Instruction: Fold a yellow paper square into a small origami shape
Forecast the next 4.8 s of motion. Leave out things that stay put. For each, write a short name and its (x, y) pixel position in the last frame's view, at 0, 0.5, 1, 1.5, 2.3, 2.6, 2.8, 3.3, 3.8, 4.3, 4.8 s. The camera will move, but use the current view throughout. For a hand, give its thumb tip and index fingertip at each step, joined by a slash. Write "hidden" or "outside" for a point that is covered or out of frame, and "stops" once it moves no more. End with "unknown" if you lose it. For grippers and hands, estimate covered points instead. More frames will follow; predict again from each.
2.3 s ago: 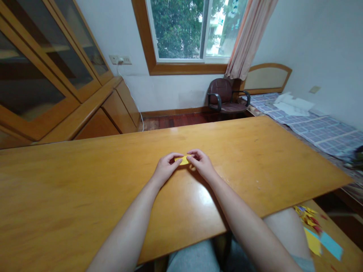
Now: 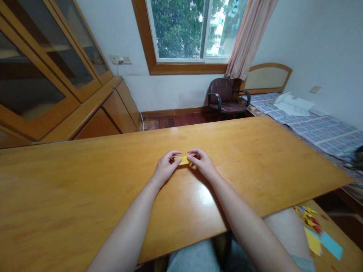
left hand: (181, 160)/(181, 154) (184, 162)/(182, 152) (184, 163)/(180, 149) (181, 161)/(177, 147) (180, 160)/(180, 154) (181, 160)/(181, 155) stops

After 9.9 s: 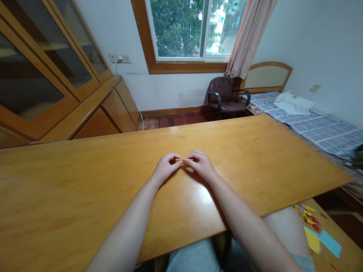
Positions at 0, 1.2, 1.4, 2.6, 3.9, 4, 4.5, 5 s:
left hand: (183, 162)/(182, 162) (177, 156)/(176, 158) (179, 157)/(178, 159) (176, 154)/(175, 157) (180, 158)/(179, 161) stops
right hand: (185, 159)/(186, 162) (190, 154)/(189, 153) (185, 158)/(186, 159) (189, 155)/(187, 159) (186, 160)/(185, 160) (186, 160)/(186, 160) (186, 160)/(186, 160) (189, 156)/(189, 159)

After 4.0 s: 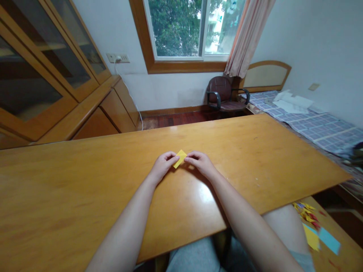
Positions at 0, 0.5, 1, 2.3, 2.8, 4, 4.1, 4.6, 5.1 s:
yellow origami paper: (180, 158) (180, 159) (182, 158) (185, 162) (183, 163) (187, 157) (188, 157) (185, 160) (183, 161)
right hand: (185, 160)/(185, 159) (185, 159)/(185, 159) (188, 155)/(188, 158) (190, 154)/(189, 157) (186, 158)/(187, 160) (192, 153)/(192, 156) (193, 151)/(194, 155) (189, 154)/(189, 157) (186, 160)/(185, 161)

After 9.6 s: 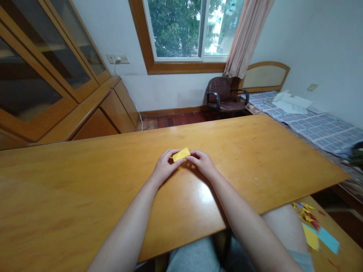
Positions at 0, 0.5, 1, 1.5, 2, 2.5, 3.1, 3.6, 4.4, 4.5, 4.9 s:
left hand: (182, 160)/(181, 152) (180, 158)/(182, 153) (179, 157)/(180, 159) (181, 160)/(180, 155) (178, 155)/(176, 150) (173, 156)/(178, 152) (179, 161)/(180, 158) (180, 159)/(179, 159) (178, 157)/(178, 157) (178, 157)/(179, 157) (181, 159)/(179, 156)

